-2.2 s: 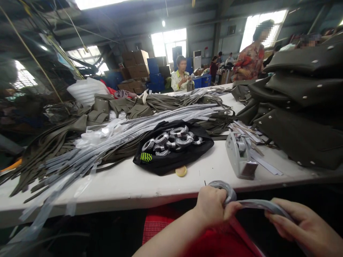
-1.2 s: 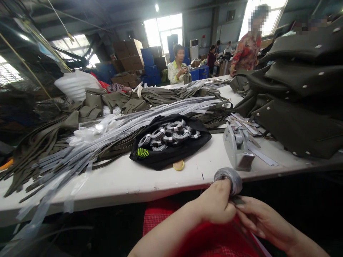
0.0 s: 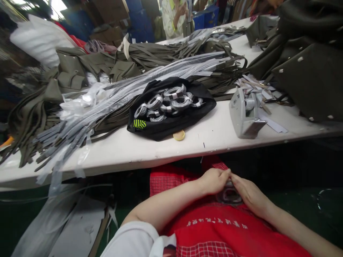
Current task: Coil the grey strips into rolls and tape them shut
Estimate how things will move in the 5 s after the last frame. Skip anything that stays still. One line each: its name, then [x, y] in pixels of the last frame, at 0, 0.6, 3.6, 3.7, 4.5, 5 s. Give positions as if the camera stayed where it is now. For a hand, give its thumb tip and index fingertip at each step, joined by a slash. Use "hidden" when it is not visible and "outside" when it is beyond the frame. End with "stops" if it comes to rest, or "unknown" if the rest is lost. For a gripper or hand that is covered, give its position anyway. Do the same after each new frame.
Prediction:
grey strip roll: [232, 194] [236, 195] [233, 197] [233, 198] [241, 200] [240, 201]
white paper band: hidden hidden [258, 197] [259, 197] [241, 187] [242, 182]
right hand: [232, 181]/[221, 177] [239, 183]/[229, 179] [261, 204]/[283, 216] [261, 205]/[286, 218] [239, 177]/[243, 183] [233, 175]/[234, 182]

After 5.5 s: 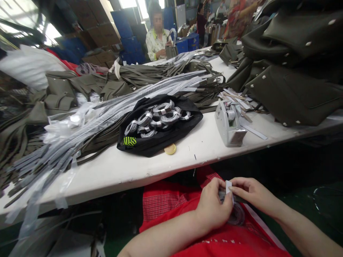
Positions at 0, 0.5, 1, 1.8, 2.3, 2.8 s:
grey strip roll: [235, 211] [237, 214] [231, 205] [224, 191] [221, 186] [215, 183]
white paper band: [229, 188] [232, 192] [228, 191] [231, 189] [227, 181] [221, 177]
left hand: [229, 194]/[227, 192] [235, 202]/[227, 188] [236, 193]/[229, 193] [227, 188]/[224, 188] [224, 180]/[222, 182] [216, 176]/[216, 178]
right hand: [230, 187]/[226, 191] [230, 195]/[233, 195] [238, 199]/[228, 192] [240, 125]/[237, 130] [243, 140]/[244, 147] [240, 144]/[243, 150]

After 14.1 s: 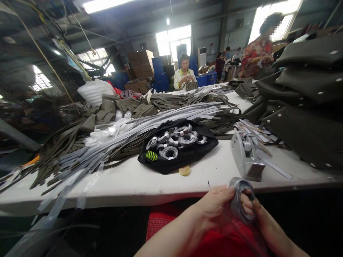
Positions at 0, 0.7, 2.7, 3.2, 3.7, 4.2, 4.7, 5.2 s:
grey strip roll: [242, 200] [235, 199] hidden hidden [257, 243] [247, 253] outside outside
white paper band: hidden hidden [263, 158] [263, 158] [288, 144] [280, 255] outside [258, 238]
left hand: [232, 189]/[251, 199] [220, 180]/[222, 177] unknown
right hand: [252, 196]/[238, 200] [238, 208]/[233, 208] [272, 163]/[270, 167] [272, 164]/[271, 168] [296, 153]/[293, 151] [278, 256]/outside outside [253, 218]/[256, 240]

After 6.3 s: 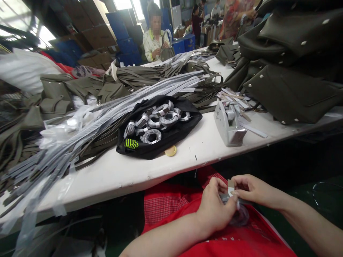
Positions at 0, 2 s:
grey strip roll: [237, 211] [216, 180]
white paper band: [232, 189] [224, 178]
left hand: [235, 198]/[226, 191] [225, 175]/[218, 178]
right hand: [231, 194]/[235, 196] [243, 142]/[242, 147]

